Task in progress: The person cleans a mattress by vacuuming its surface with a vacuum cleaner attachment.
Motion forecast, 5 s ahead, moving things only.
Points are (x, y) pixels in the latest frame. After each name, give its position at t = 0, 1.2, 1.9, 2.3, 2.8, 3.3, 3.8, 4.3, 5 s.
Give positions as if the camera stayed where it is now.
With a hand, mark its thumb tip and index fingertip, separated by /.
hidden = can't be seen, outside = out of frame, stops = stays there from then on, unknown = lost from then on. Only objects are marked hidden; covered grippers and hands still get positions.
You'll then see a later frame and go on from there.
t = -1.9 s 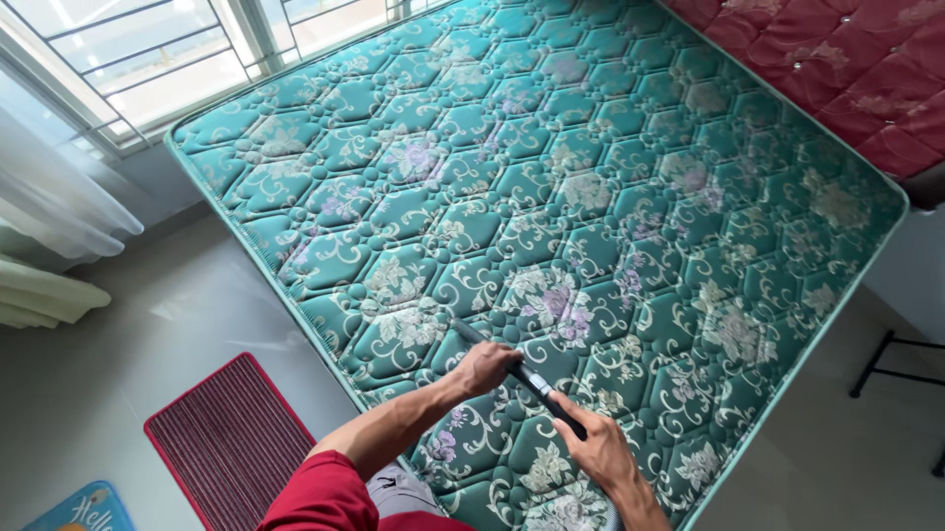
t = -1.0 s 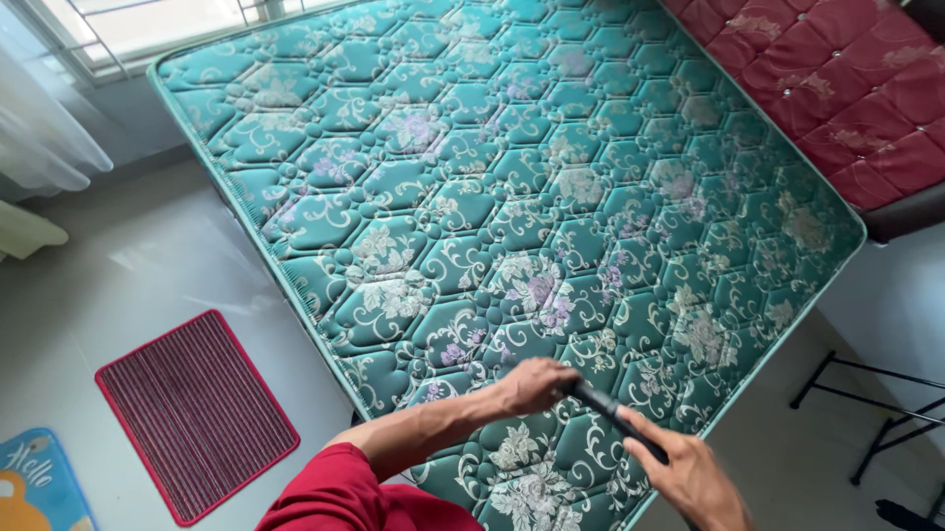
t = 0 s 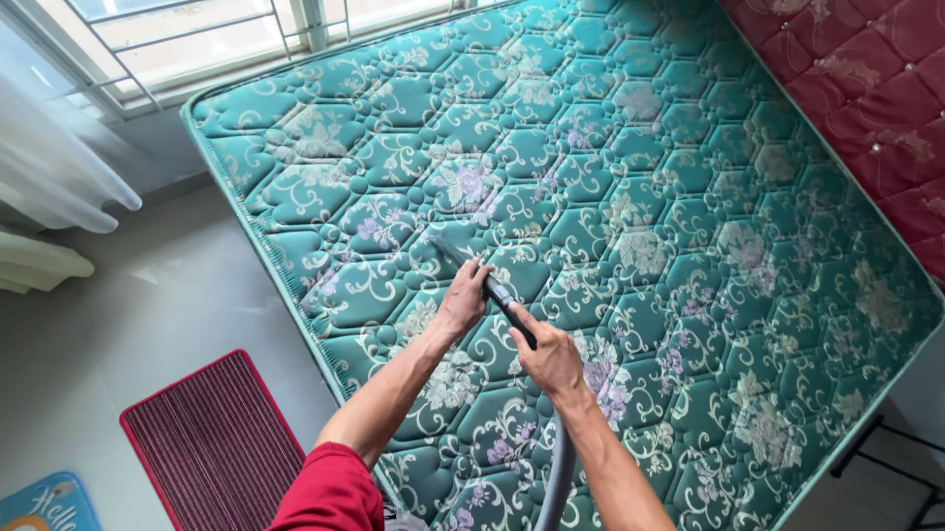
vacuum wand with crevice nozzle and gray hose: (501, 296) (617, 484) outside (562, 373) (496, 276) (555, 346) (619, 462) outside (536, 322)
left hand: (482, 294)/(490, 266) (571, 453)/(587, 437) (613, 504)/(636, 490) (527, 350)/(547, 337) (477, 270)/(497, 247) (526, 330)/(545, 314) (589, 442)/(608, 427) outside/(670, 520) (512, 303)/(530, 289)
right hand: (512, 332)/(512, 301) outside/(652, 504) outside (586, 452)/(594, 397) (504, 319)/(510, 276) (575, 397)/(576, 355) outside/(646, 487) outside (540, 369)/(555, 334)

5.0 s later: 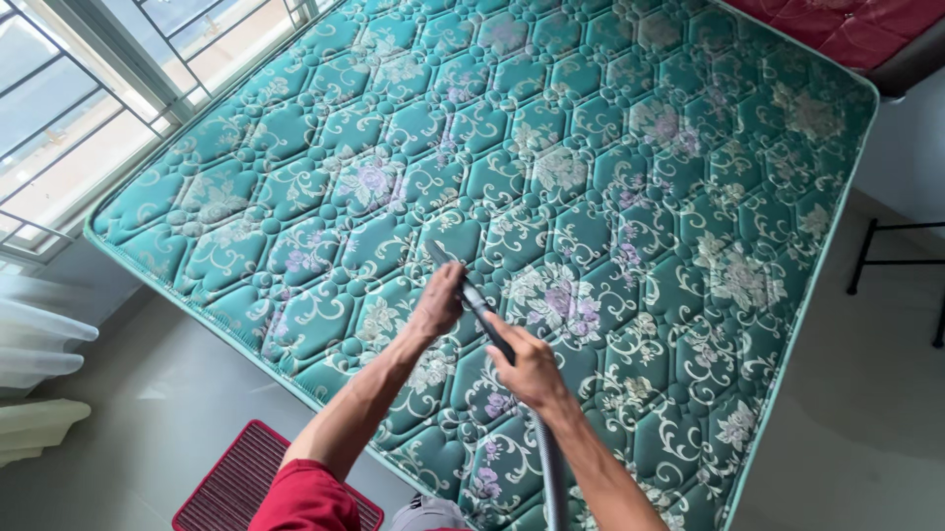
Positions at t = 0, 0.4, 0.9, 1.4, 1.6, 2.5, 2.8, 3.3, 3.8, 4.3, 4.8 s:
vacuum wand with crevice nozzle and gray hose: (477, 302) (423, 279) (488, 310) (597, 393) (635, 433) (676, 454) (552, 351) (423, 278) (447, 284) (520, 340) (640, 418)
left hand: (456, 292)/(466, 272) (416, 268)/(416, 253) (469, 301)/(474, 281) (559, 372)/(573, 352) (596, 401)/(612, 387) (632, 424)/(652, 409) (520, 330)/(532, 309) (413, 277)/(422, 251) (432, 287)/(443, 260) (498, 331)/(518, 316) (613, 398)/(633, 382)
right hand: (489, 348)/(488, 310) (434, 322)/(429, 283) (508, 354)/(500, 316) (618, 448)/(622, 410) (657, 496)/(661, 454) (701, 525)/(709, 487) (574, 403)/(570, 365) (434, 317)/(427, 278) (460, 326)/(452, 287) (544, 391)/(536, 349) (661, 482)/(662, 436)

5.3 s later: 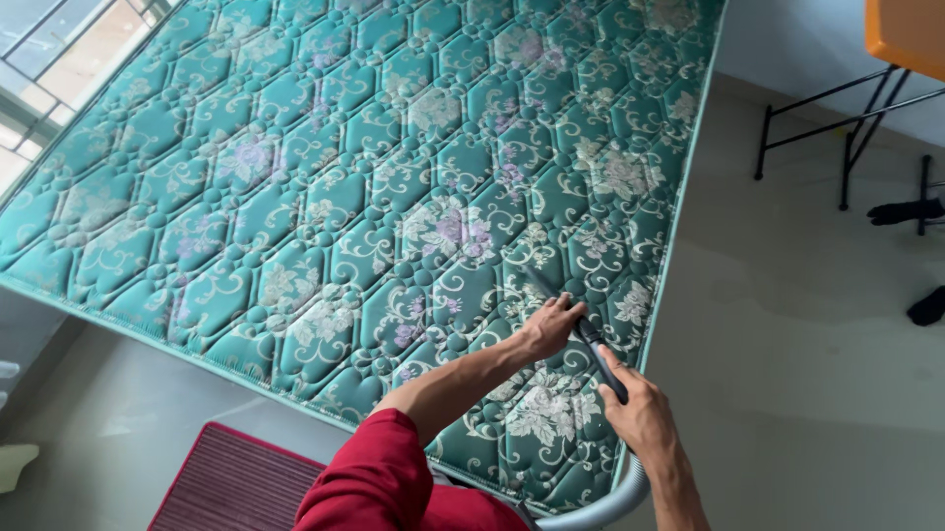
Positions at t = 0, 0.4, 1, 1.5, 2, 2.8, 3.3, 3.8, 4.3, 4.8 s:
vacuum wand with crevice nozzle and gray hose: (592, 339) (535, 298) (304, 189) (305, 198) (360, 215) (541, 305) (568, 302) (386, 214) (289, 185) (327, 197)
left hand: (570, 326)/(584, 312) (524, 294)/(538, 278) (304, 198)/(305, 173) (300, 206)/(303, 183) (353, 221)/(357, 202) (522, 300)/(533, 283) (548, 295)/(563, 275) (382, 221)/(387, 191) (293, 198)/(296, 171) (326, 208)/(330, 182)
right hand: (602, 387)/(602, 343) (539, 346)/(538, 303) (313, 219)/(297, 183) (317, 229)/(301, 194) (374, 249)/(358, 212) (559, 353)/(551, 308) (574, 346)/(570, 302) (385, 246)/(380, 212) (287, 212)/(275, 179) (326, 224)/(315, 192)

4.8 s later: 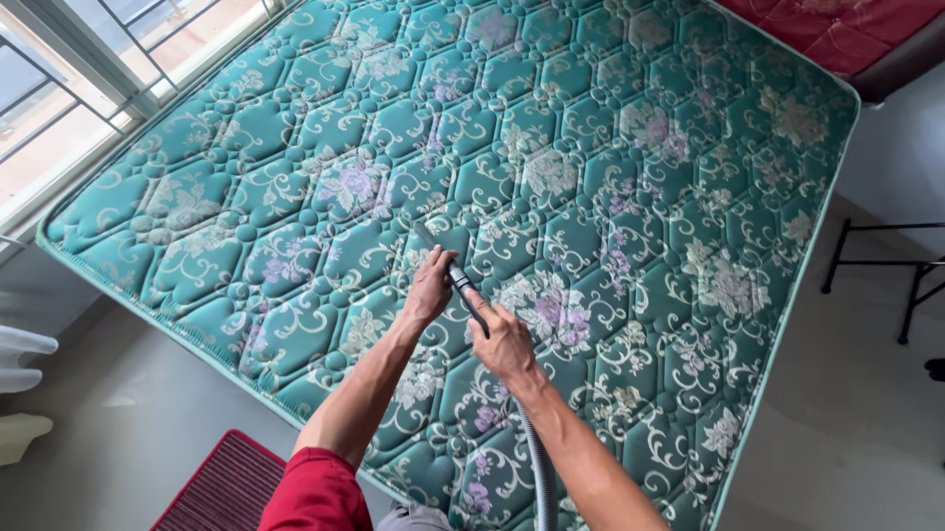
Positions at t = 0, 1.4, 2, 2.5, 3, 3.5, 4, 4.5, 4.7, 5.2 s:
vacuum wand with crevice nozzle and gray hose: (461, 280) (689, 453) (498, 293) (422, 251) (469, 288) (565, 352) (658, 441) (678, 451) (647, 415) (515, 314)
left hand: (443, 278)/(454, 253) (657, 437)/(680, 416) (481, 291)/(490, 259) (411, 253)/(420, 227) (454, 290)/(461, 263) (541, 345)/(556, 322) (623, 413)/(649, 402) (645, 427)/(669, 416) (614, 397)/(640, 381) (493, 307)/(509, 282)
right hand: (471, 322)/(467, 288) (711, 516)/(715, 472) (510, 341)/(506, 303) (431, 290)/(429, 256) (483, 332)/(479, 296) (579, 405)/(583, 368) (671, 493)/(682, 457) (688, 511)/(699, 473) (658, 472)/(667, 435) (527, 366)/(525, 327)

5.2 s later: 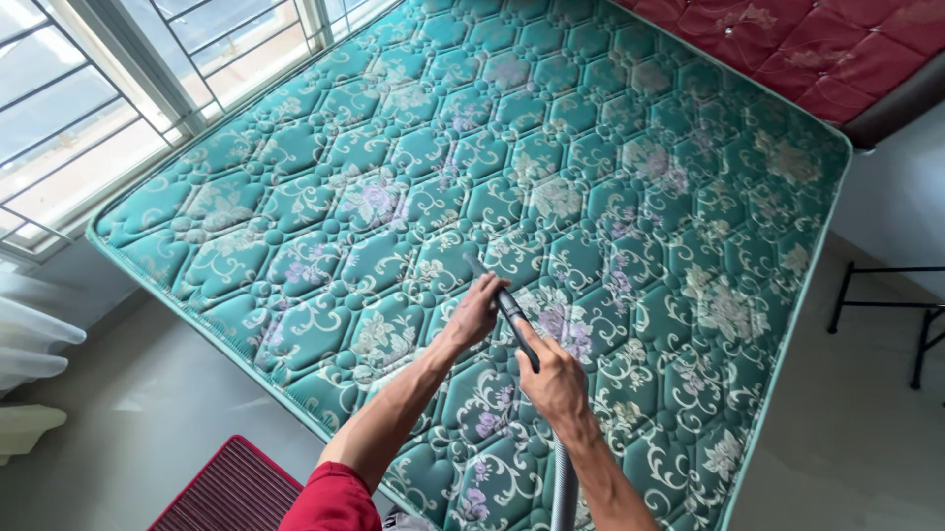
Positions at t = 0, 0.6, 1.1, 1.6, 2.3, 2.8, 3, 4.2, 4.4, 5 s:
vacuum wand with crevice nozzle and gray hose: (511, 310) (441, 245) (438, 251) (479, 277) (618, 397) (676, 444) (660, 437) (430, 246) (440, 247) (529, 320)
left hand: (492, 306)/(508, 283) (430, 253)/(436, 225) (426, 255)/(431, 230) (464, 280)/(474, 257) (597, 383)/(608, 368) (651, 433)/(667, 415) (645, 430)/(660, 412) (425, 254)/(428, 226) (432, 254)/(437, 229) (514, 322)/(524, 296)
right hand: (519, 353)/(519, 316) (448, 279)/(446, 246) (443, 280)/(440, 248) (484, 308)/(484, 275) (626, 443)/(634, 405) (684, 493)/(692, 454) (665, 487)/(674, 445) (432, 277)/(434, 247) (447, 284)/(448, 254) (534, 359)/(539, 327)

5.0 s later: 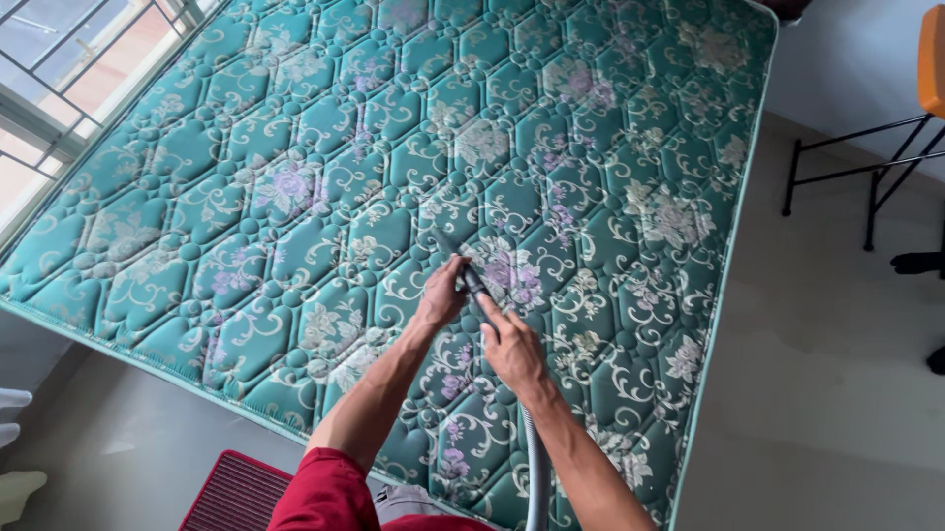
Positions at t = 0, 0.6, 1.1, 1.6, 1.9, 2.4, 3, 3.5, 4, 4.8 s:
vacuum wand with crevice nozzle and gray hose: (475, 285) (602, 364) (618, 366) (495, 287) (409, 236) (397, 231) (489, 287) (582, 349) (618, 380) (386, 251)
left hand: (465, 289)/(468, 260) (585, 358)/(591, 335) (604, 362)/(615, 337) (486, 295)/(493, 262) (405, 246)/(408, 214) (395, 238)/(395, 213) (480, 287)/(484, 263) (566, 344)/(572, 320) (605, 373)/(615, 351) (387, 260)/(384, 229)
right hand: (483, 325)/(482, 292) (613, 414)/(620, 382) (623, 417)/(633, 384) (500, 331)/(502, 298) (413, 268)/(411, 238) (403, 265)/(401, 234) (497, 326)/(501, 294) (591, 391)/(598, 361) (624, 428)/(633, 395) (395, 291)/(392, 256)

